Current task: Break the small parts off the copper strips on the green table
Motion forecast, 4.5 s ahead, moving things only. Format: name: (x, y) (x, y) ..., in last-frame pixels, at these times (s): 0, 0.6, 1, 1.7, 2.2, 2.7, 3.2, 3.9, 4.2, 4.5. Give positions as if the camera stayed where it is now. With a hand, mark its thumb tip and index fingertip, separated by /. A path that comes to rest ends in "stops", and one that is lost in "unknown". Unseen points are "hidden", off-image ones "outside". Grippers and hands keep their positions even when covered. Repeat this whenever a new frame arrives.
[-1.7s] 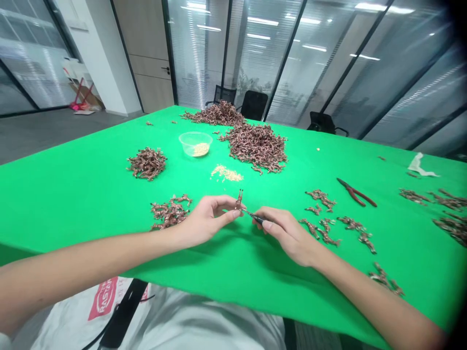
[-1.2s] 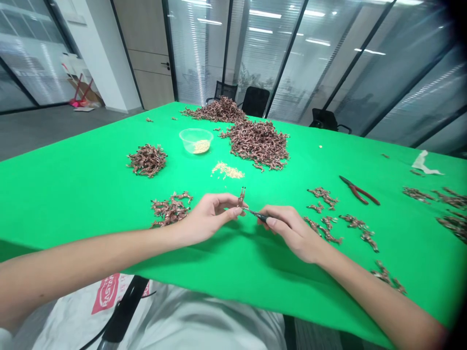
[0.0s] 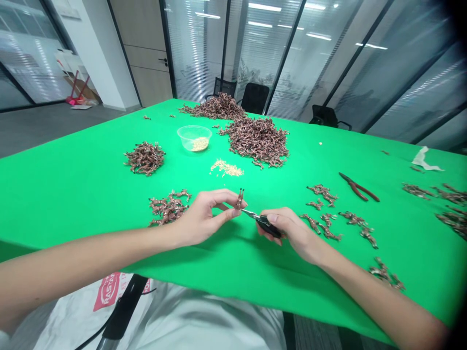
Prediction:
bent copper strip: (240, 200) (239, 197) (241, 201) (241, 201) (241, 198) (242, 203) (243, 204) (243, 212) (241, 202) (240, 200)
black-handled pliers: (265, 224) (274, 215) (269, 217) (267, 222) (268, 223) (273, 220) (271, 221) (270, 230) (269, 224) (271, 216)
left hand: (242, 213)/(247, 210) (243, 211)/(245, 207) (246, 216)/(248, 212) (245, 218)/(250, 213) (243, 215)/(245, 212) (248, 217)/(246, 217) (249, 219)/(244, 219) (237, 220)/(248, 217) (245, 217)/(246, 214) (245, 215)/(243, 214)
right hand: (265, 216)/(263, 238) (271, 218)/(266, 221) (266, 225)/(263, 218) (269, 222)/(266, 231) (271, 210)/(265, 235) (273, 227)/(269, 215) (271, 227)/(268, 218) (269, 211)/(269, 244) (269, 210)/(263, 237) (270, 227)/(266, 211)

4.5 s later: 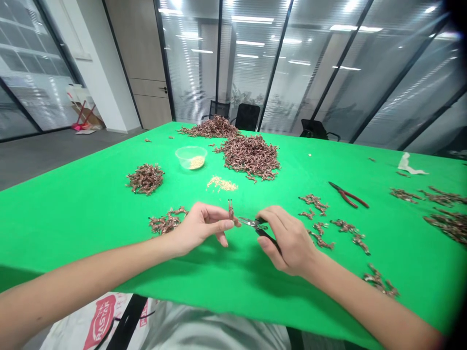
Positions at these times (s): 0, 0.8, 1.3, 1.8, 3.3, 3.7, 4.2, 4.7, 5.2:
bent copper strip: (232, 214) (232, 214) (233, 223) (231, 213) (232, 217) (233, 218) (234, 231) (231, 226) (227, 228)
black-handled pliers: (260, 227) (257, 230) (257, 242) (260, 232) (257, 234) (258, 237) (259, 239) (253, 229) (254, 240)
left hand: (237, 227)/(236, 227) (236, 227)/(236, 228) (233, 233)/(240, 228) (235, 227)/(235, 224) (236, 231)/(238, 227) (234, 229)/(238, 223) (221, 229)/(240, 227) (234, 228)/(236, 216) (226, 226)/(238, 227)
right hand: (260, 237)/(256, 223) (255, 237)/(252, 226) (254, 223)/(254, 259) (259, 239)/(256, 226) (256, 239)/(253, 238) (256, 221)/(255, 250) (253, 221)/(255, 252) (255, 230)/(256, 239) (254, 226)/(255, 255)

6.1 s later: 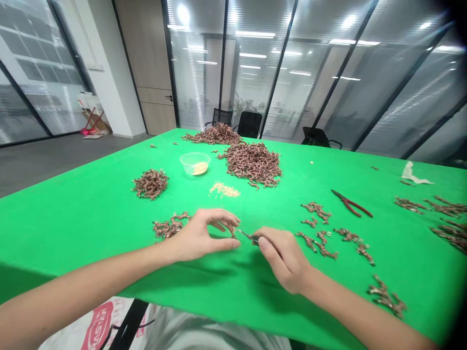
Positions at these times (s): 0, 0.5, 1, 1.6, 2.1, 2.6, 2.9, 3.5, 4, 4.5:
bent copper strip: (232, 230) (235, 224) (235, 227) (236, 229) (234, 230) (233, 225) (229, 222) (170, 163) (149, 170) hidden
left hand: (240, 245)/(238, 230) (239, 226)/(239, 234) (243, 238)/(238, 236) (242, 241)/(240, 237) (240, 245)/(239, 239) (239, 234)/(236, 232) (237, 228)/(233, 225) (170, 169)/(176, 166) (150, 172)/(152, 167) (156, 167)/(159, 165)
right hand: (260, 240)/(256, 250) (261, 235)/(256, 243) (256, 241)/(254, 243) (257, 242)/(255, 245) (260, 233)/(264, 258) (263, 228)/(262, 251) (251, 235)/(251, 234) (249, 244)/(250, 226) (247, 247)/(249, 229) (245, 250)/(249, 227)

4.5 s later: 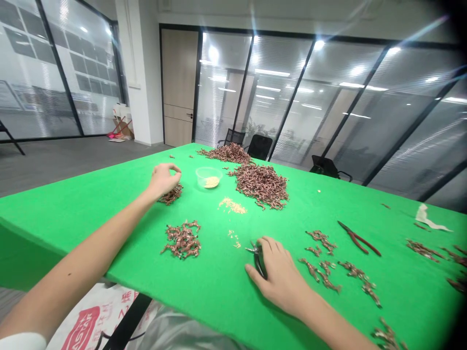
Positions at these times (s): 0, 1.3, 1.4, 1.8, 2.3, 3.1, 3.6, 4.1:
larger handful of copper strips: (320, 259) (320, 259) (320, 259) (320, 259) (320, 258) (315, 264) (315, 270) (320, 266)
left hand: (178, 176)/(180, 174) (212, 226)/(214, 216) (209, 224)/(209, 216) (201, 227)/(203, 221) (205, 224)/(205, 218) (208, 223)/(207, 217) stops
right hand: (249, 265)/(255, 243) (266, 237)/(269, 224) (270, 234)/(271, 226) (308, 221)/(308, 223) (309, 237)/(317, 226) (304, 270)/(308, 250) (305, 267)/(311, 261) (314, 263)/(314, 264)

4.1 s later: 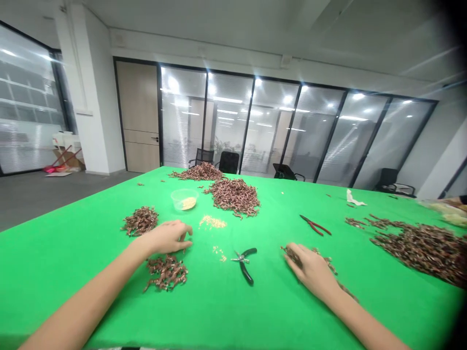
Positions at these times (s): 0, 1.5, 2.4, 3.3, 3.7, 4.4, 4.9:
larger handful of copper strips: (293, 257) (158, 241) hidden hidden hidden hidden hidden
smaller handful of copper strips: (331, 266) (331, 266) (331, 266) (331, 266) (335, 276) (315, 254) (315, 259)
left hand: (191, 244)/(191, 238) (172, 209)/(170, 213) (187, 221)/(184, 236) (182, 235)/(179, 232) (185, 233)/(180, 231) stops
right hand: (288, 255)/(288, 257) (156, 249)/(159, 249) (158, 267)/(163, 259) (248, 279)/(241, 253) (337, 291)/(345, 259) (301, 254)/(303, 250) (302, 258)/(308, 257)

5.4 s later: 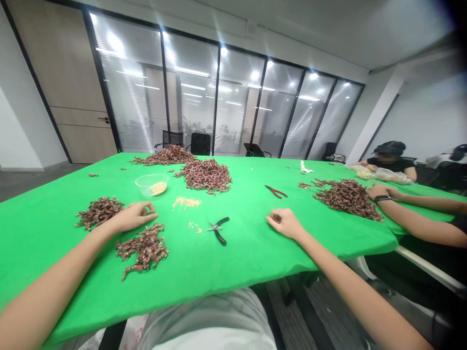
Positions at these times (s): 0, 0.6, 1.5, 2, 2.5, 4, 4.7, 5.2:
smaller handful of copper strips: (276, 218) (278, 218) (276, 220) (276, 223) (274, 224) (258, 212) (152, 227) (152, 231)
right hand: (267, 218)/(274, 224) (267, 217)/(275, 223) (266, 220)/(273, 227) (267, 221)/(276, 228) (265, 224)/(272, 229) (246, 212)/(256, 219) (143, 221)/(153, 232) (146, 225)/(148, 233)

